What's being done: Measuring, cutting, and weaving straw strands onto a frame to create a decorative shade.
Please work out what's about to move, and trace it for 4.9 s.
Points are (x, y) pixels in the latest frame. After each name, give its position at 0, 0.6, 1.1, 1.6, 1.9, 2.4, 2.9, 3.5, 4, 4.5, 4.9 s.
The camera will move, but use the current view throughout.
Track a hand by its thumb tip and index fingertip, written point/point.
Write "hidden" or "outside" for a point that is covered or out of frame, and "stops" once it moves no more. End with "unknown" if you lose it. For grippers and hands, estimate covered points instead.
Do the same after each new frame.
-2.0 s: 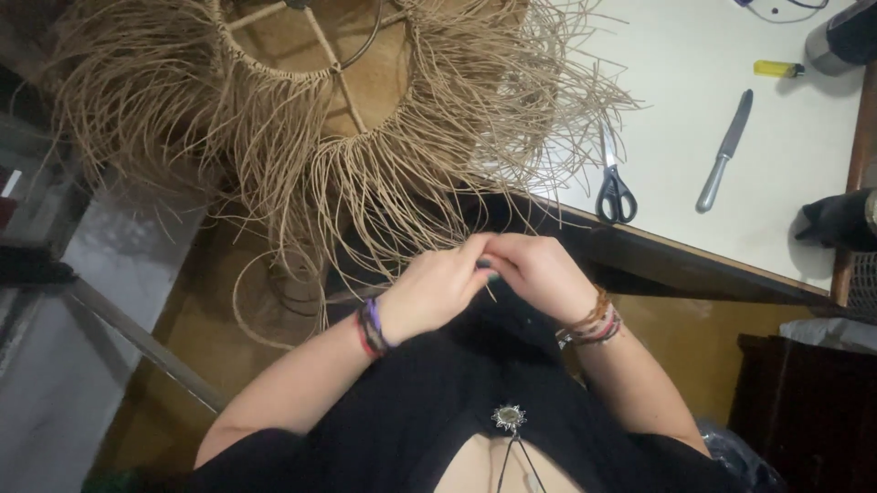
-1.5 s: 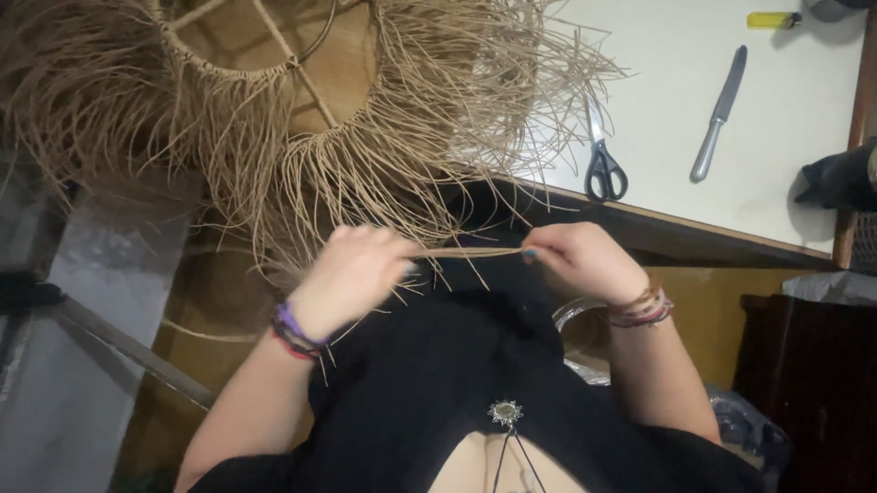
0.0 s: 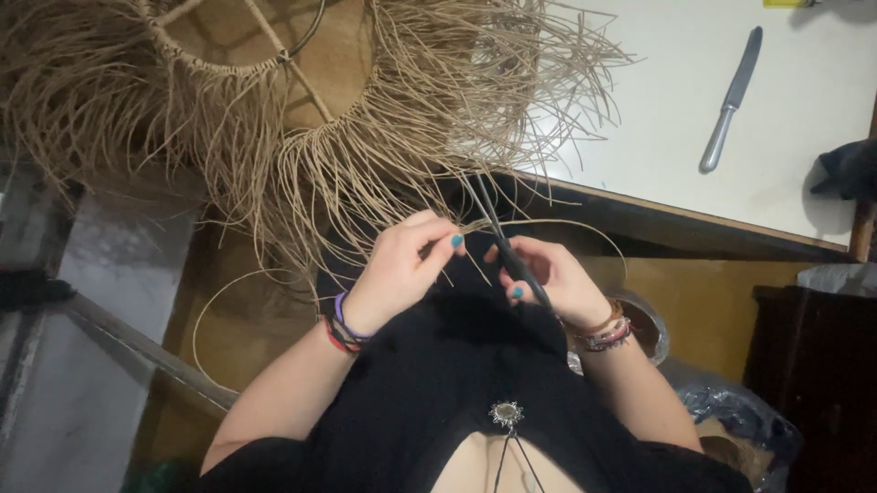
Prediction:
black-handled scissors: (507, 251) (551, 236) (618, 139) stops
bunch of straw strands: (459, 233) (472, 247) (475, 264) (444, 200) (467, 206) (428, 218) (405, 252) (447, 211) (475, 253) (452, 222) (433, 223)
left hand: (456, 234)/(459, 249) (471, 259)/(478, 277) (470, 269)/(473, 291) (446, 194)/(470, 194) (469, 202)/(490, 205) (367, 160)/(384, 168) (245, 173)/(247, 168) (379, 221)/(386, 225) (433, 268)/(455, 194) (372, 223)/(386, 218) (307, 224)/(315, 228)
right hand: (502, 293)/(490, 261) (539, 274)/(532, 244) (626, 169)/(642, 146) (493, 222)/(474, 217) (467, 225)/(466, 250) (486, 239)/(478, 261) (571, 243)/(570, 259) (561, 225)/(558, 242) (516, 250)/(505, 247) (576, 235)/(578, 249) (587, 233)/(586, 244)

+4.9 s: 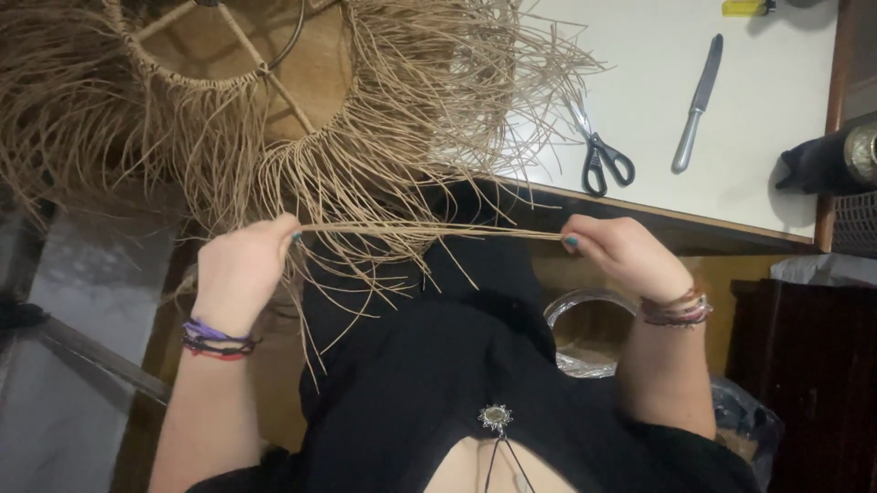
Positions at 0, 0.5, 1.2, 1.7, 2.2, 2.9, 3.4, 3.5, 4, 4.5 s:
black-handled scissors: (595, 142) (595, 142) (621, 188) (497, 253) (519, 248) (602, 148) stops
bunch of straw strands: (418, 229) (517, 239) (448, 199) (457, 239) (470, 246) (469, 232) (443, 200) (450, 197) (403, 187) (413, 212)
left hand: (291, 234)/(299, 238) (503, 253)/(505, 247) (440, 205)/(448, 221) (457, 243)/(457, 257) (469, 251)/(480, 269) (470, 238)/(485, 256) (443, 192)/(465, 189) (447, 191)/(468, 191) (369, 155)/(385, 149) (335, 142)/(358, 146)
right hand: (568, 233)/(568, 243) (530, 234)/(527, 227) (610, 231)/(624, 201) (499, 299)/(487, 272) (523, 286)/(505, 266) (553, 201)/(528, 193) (457, 218)/(446, 214) (457, 219)/(445, 216) (453, 241)/(445, 259) (456, 244)/(456, 272)

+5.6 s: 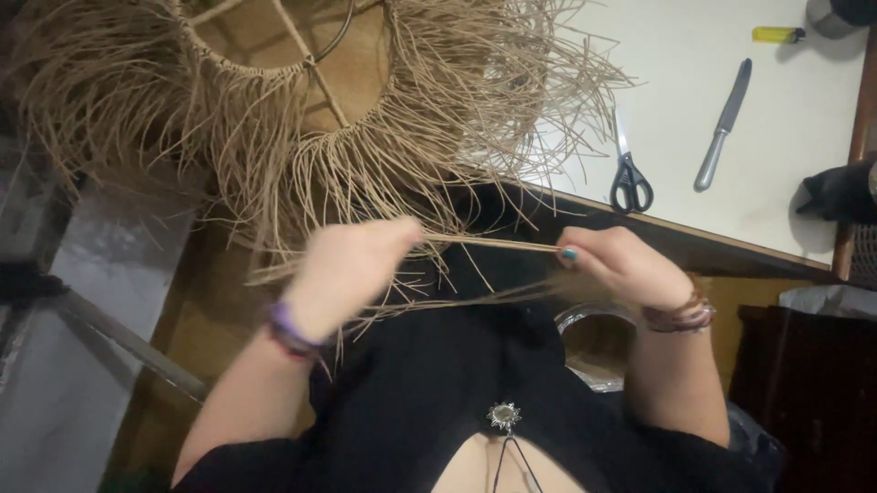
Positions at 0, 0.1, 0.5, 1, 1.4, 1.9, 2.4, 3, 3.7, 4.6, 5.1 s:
black-handled scissors: (626, 163) (626, 163) (626, 163) (626, 163) (626, 163) (626, 163) (629, 204) (532, 245) (571, 243) (638, 169) (638, 169)
bunch of straw strands: (459, 240) (434, 229) (458, 266) (460, 233) (439, 241) (532, 236) (481, 200) (480, 227) (480, 246) (455, 200) (484, 205)
left hand: (411, 238)/(412, 241) (346, 223)/(345, 226) (412, 259)/(445, 203) (378, 230)/(384, 232) (333, 237)/(335, 230) (517, 246)/(522, 249) (467, 208)/(477, 225) (471, 233)/(478, 230) (485, 256)/(492, 270) (463, 199)/(480, 205) (486, 203)/(504, 203)
right hand: (566, 250)/(554, 255) (589, 247)/(578, 256) (521, 265)/(508, 259) (599, 251)/(597, 261) (587, 254)/(580, 255) (594, 211)/(592, 205) (632, 231)/(647, 210) (529, 292)/(506, 261) (565, 270)/(542, 243) (512, 231)/(494, 230) (484, 231)/(473, 242)

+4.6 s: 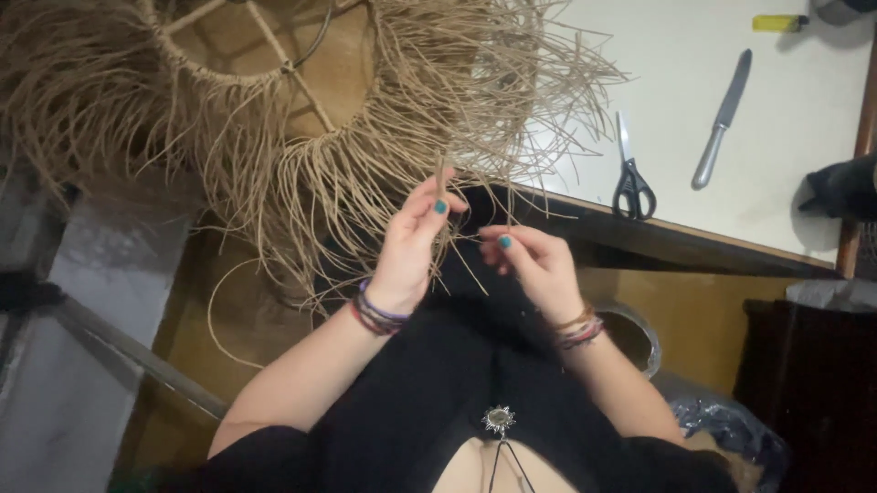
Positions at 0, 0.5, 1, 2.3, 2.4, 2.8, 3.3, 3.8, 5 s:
black-handled scissors: (629, 168) (629, 168) (629, 168) (629, 168) (629, 168) (629, 168) (629, 168) (629, 168) (537, 269)
bunch of straw strands: (440, 208) (469, 213) (454, 211) (426, 246) (420, 240) (504, 281) (437, 234) (517, 275) (469, 231)
left hand: (447, 207)/(466, 212) (470, 211)/(489, 210) (452, 191)/(472, 201) (346, 245)/(355, 247) (300, 239)/(305, 244) (493, 307)/(507, 235) (345, 226)/(344, 231) (517, 300)/(529, 227) (449, 231)/(458, 228)
right hand: (500, 238)/(482, 237) (471, 238)/(460, 249) (468, 242)/(450, 247) (573, 253)/(560, 256) (586, 252)/(573, 253) (505, 275)/(499, 268) (597, 257)/(585, 252) (522, 273)/(514, 261) (546, 325)/(505, 292)

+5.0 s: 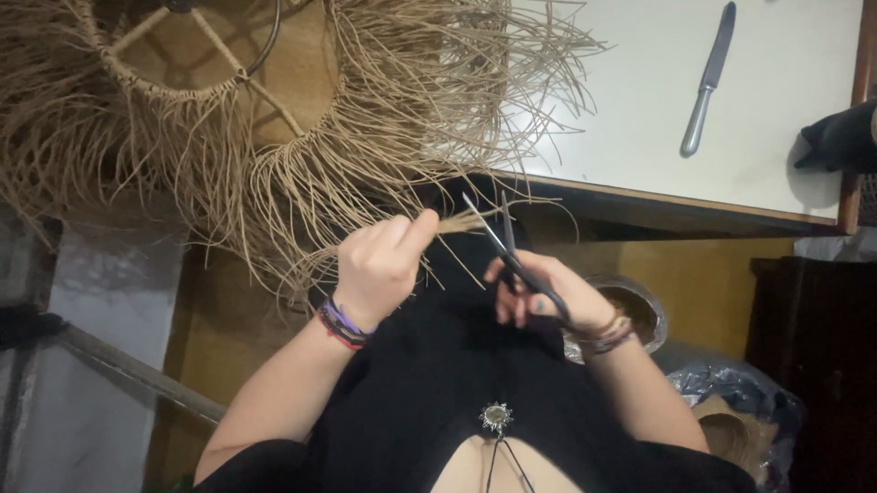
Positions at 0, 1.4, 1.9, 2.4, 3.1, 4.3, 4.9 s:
black-handled scissors: (511, 260) (602, 142) stops
bunch of straw strands: (444, 225) (447, 260) (424, 204) (450, 215) (360, 204) (392, 229) (425, 270)
left hand: (422, 227)/(433, 222) (453, 266)/(463, 293) (426, 196)/(447, 189) (453, 208)/(474, 209) (276, 141)/(292, 152) (262, 239)/(272, 240) (469, 269)/(472, 256)
right hand: (530, 315)/(491, 281) (586, 171)/(573, 159) (458, 233)/(445, 239) (451, 231)/(447, 241) (478, 249)/(481, 274) (573, 237)/(561, 243) (509, 261)/(502, 260)

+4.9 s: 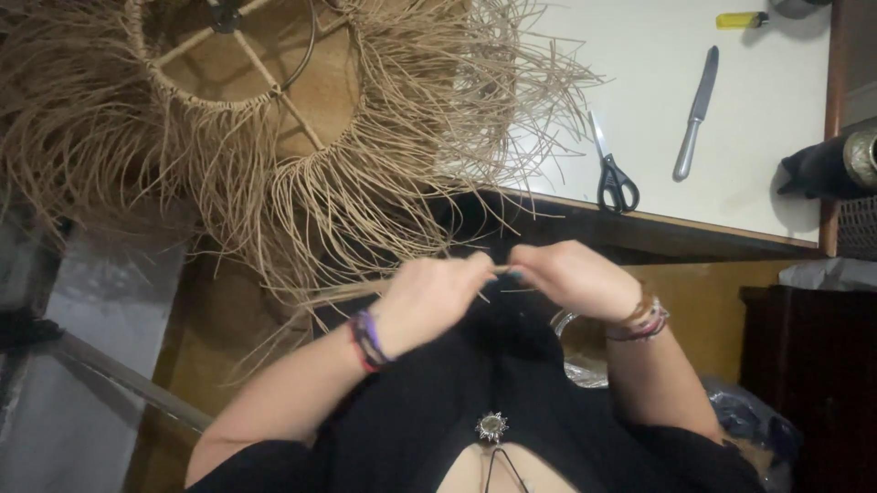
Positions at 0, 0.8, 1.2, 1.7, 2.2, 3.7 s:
black-handled scissors: (608, 163) (608, 163) (611, 161) (614, 226) (545, 252) (631, 159)
bunch of straw strands: (438, 277) (446, 279) (499, 235) (467, 217) (482, 259) (512, 218)
left hand: (483, 275)/(485, 264) (494, 288)/(497, 232) (489, 247)/(495, 259) (459, 224)/(464, 245) (479, 262)/(471, 288) (517, 226)/(517, 261)
right hand: (518, 271)/(511, 271) (518, 270)/(511, 269) (622, 195)/(631, 172) (597, 266)/(600, 229) (548, 298)/(526, 273) (561, 224)/(540, 204)

